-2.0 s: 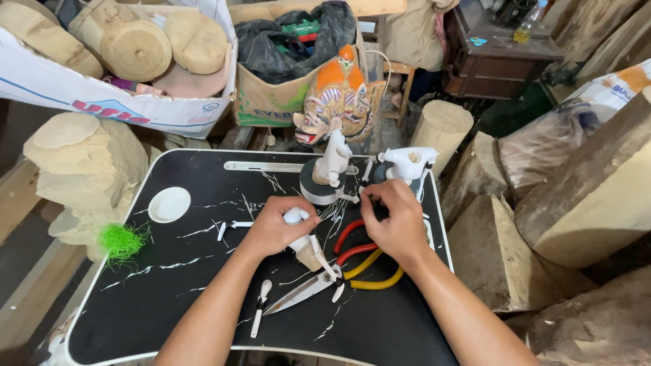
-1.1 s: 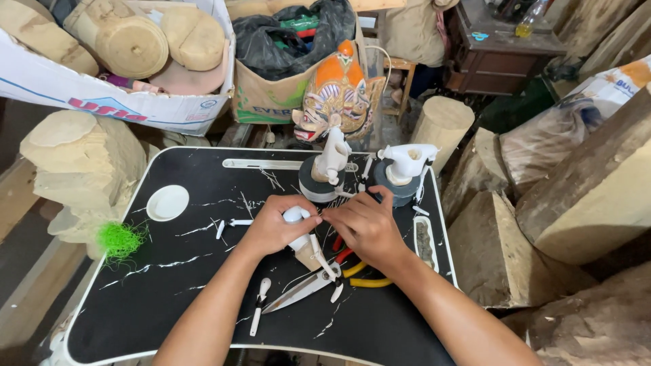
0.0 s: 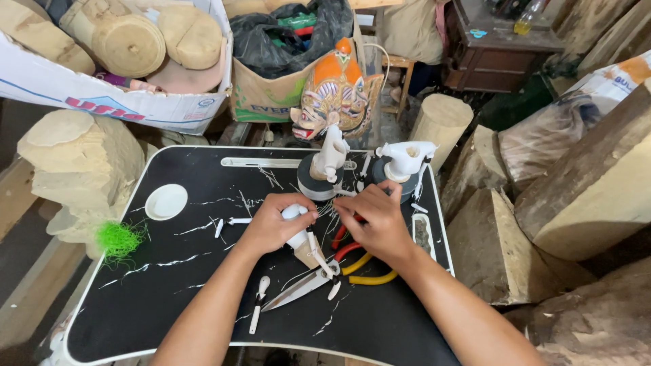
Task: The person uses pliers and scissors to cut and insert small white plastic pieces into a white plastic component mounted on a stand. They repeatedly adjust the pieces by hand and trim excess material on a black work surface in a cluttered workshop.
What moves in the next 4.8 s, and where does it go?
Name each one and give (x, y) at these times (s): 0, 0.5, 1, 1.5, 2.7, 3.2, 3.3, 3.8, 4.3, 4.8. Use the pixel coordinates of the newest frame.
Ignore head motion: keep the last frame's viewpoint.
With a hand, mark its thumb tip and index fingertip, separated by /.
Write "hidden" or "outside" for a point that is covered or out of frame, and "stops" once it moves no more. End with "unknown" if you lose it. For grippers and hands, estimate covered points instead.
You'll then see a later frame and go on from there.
white jointed puppet arm: (320, 260) (321, 262) (319, 262) (321, 263) (320, 263) (319, 263) (322, 265) (332, 259) (337, 253) (337, 252)
right hand: (337, 204)/(335, 203) (343, 205)/(337, 202) (341, 207)/(337, 205) (336, 209)/(331, 210) (329, 218)/(327, 196) (325, 213)/(325, 212) (329, 211)/(330, 208) stops

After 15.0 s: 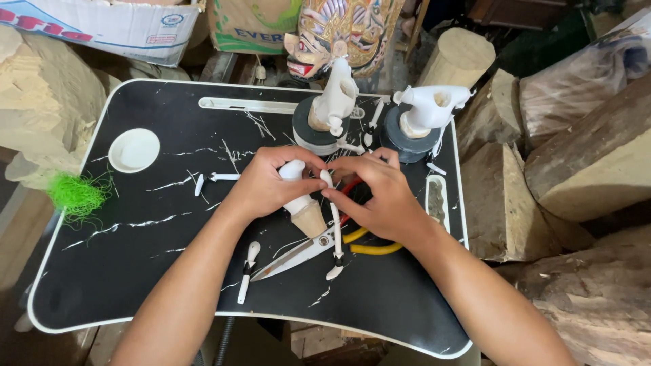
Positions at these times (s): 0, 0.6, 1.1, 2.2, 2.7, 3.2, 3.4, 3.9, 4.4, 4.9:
right hand: (326, 190)/(329, 164) (325, 188)/(326, 164) (329, 185)/(328, 162) (333, 179)/(329, 166) (335, 176)/(331, 169) (348, 169)/(347, 170) (348, 171)/(347, 172) (346, 173)/(347, 176) (343, 174)/(345, 177) (339, 174)/(340, 173)

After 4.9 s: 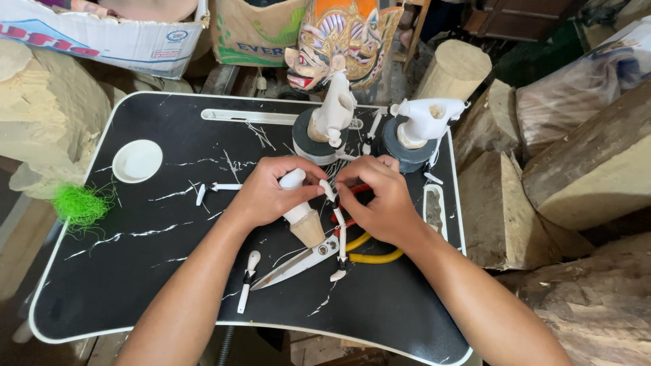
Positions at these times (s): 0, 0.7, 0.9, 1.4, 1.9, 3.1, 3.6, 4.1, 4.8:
right hand: (338, 184)/(338, 183) (343, 183)/(341, 177) (341, 184)/(339, 179) (334, 185)/(330, 177) (333, 193)/(329, 169) (338, 184)/(325, 169) (332, 181)/(329, 176) (334, 177)/(332, 172) (338, 173)/(335, 167)

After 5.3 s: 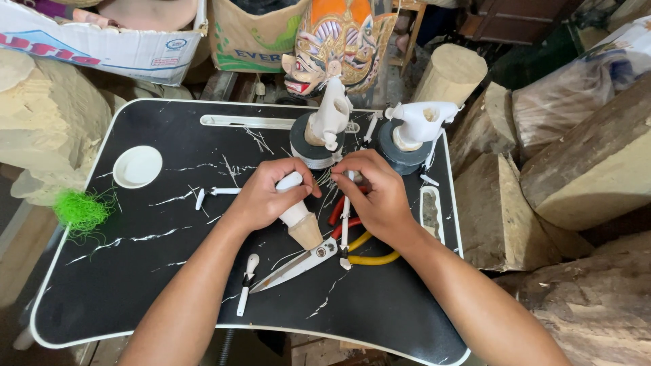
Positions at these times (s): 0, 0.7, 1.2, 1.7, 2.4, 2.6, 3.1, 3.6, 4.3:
left hand: (312, 189)/(314, 191) (309, 180)/(315, 185) (310, 181)/(314, 186) (311, 181)/(318, 185) (314, 184)/(315, 183) (315, 184)/(315, 183) (315, 185)/(316, 185) (315, 184)/(316, 182) (301, 187)/(313, 161)

